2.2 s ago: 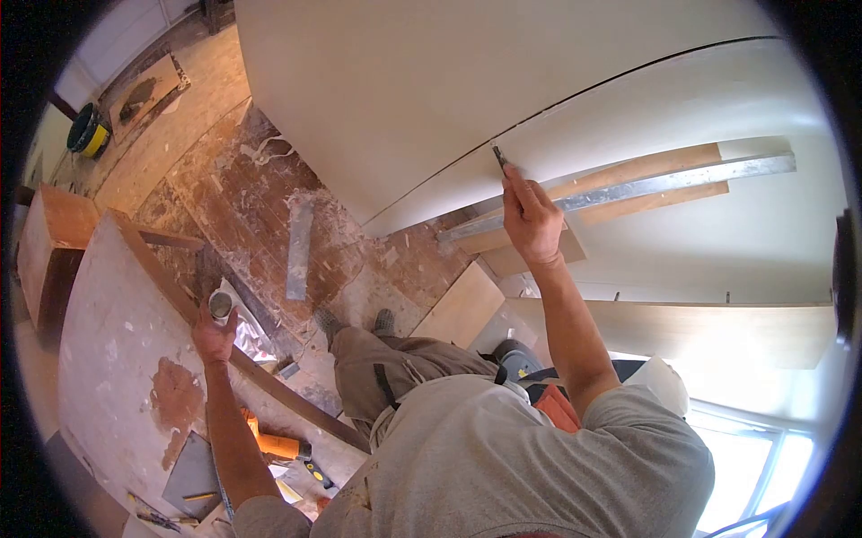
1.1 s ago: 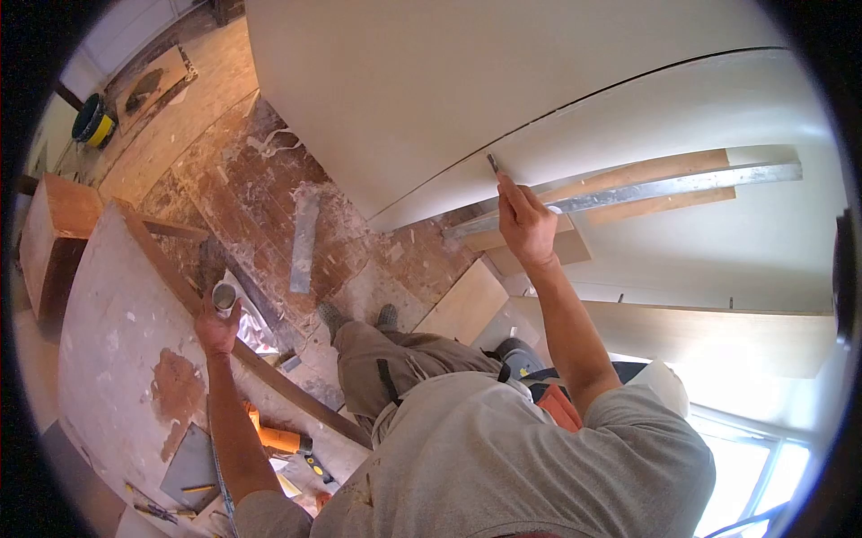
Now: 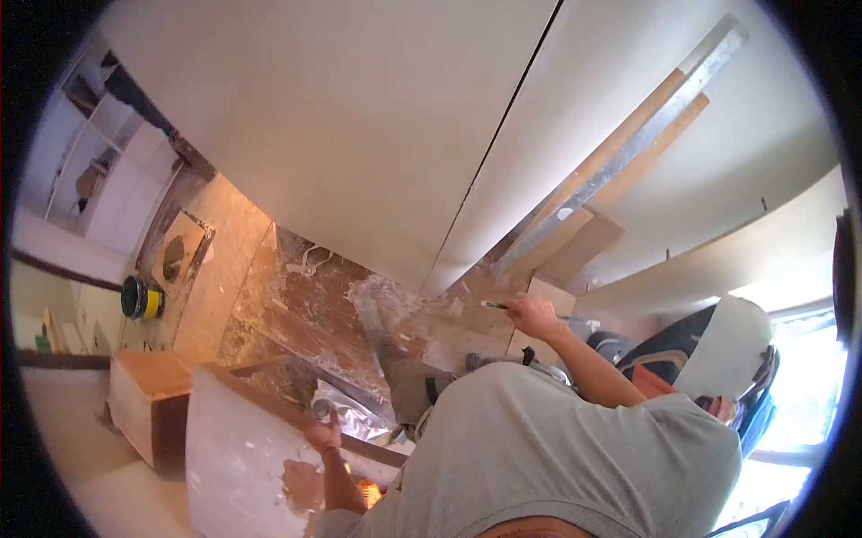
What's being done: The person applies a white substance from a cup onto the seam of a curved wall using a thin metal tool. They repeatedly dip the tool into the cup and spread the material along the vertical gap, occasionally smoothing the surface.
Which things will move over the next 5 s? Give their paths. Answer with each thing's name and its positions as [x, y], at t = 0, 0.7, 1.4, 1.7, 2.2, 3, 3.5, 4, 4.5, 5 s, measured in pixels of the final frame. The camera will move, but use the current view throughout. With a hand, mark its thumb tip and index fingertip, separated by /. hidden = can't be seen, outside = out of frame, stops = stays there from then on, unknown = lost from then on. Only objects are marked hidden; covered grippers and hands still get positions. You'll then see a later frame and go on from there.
small cup of white filler: [322, 410] [336, 289] [414, 250] [403, 248] [366, 194] [374, 194] [373, 197] stops
thin metal blade tool: [498, 305] [488, 298] [511, 338] [478, 340] [448, 260] [456, 247] [457, 241] [458, 239] [460, 233] [466, 226]
left hand: [334, 404]/[310, 401] [352, 296]/[341, 274] [413, 272]/[439, 251] [400, 274]/[431, 248] [371, 242]/[404, 189] [381, 235]/[406, 185] stops
right hand: [510, 310]/[503, 301] [492, 305]/[492, 296] [546, 322]/[542, 313] [511, 316]/[507, 308] [443, 270]/[449, 267] [453, 259]/[453, 259] [455, 251]/[455, 250] [454, 250]/[456, 247] [458, 245]/[456, 248] [462, 237]/[464, 235]

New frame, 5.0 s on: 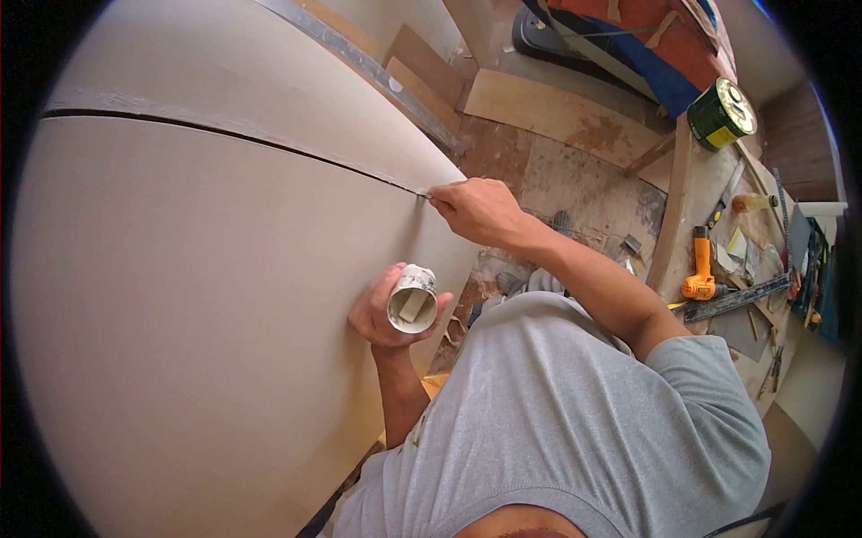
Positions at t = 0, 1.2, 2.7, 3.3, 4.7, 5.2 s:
thin metal blade tool: [424, 196] [401, 190] [346, 160] [492, 190] [531, 189] [522, 140]
right hand: [437, 200]/[434, 197] [419, 196]/[416, 188] [359, 170]/[376, 169] [503, 197]/[498, 189] [539, 197]/[542, 187] [537, 145]/[524, 145]

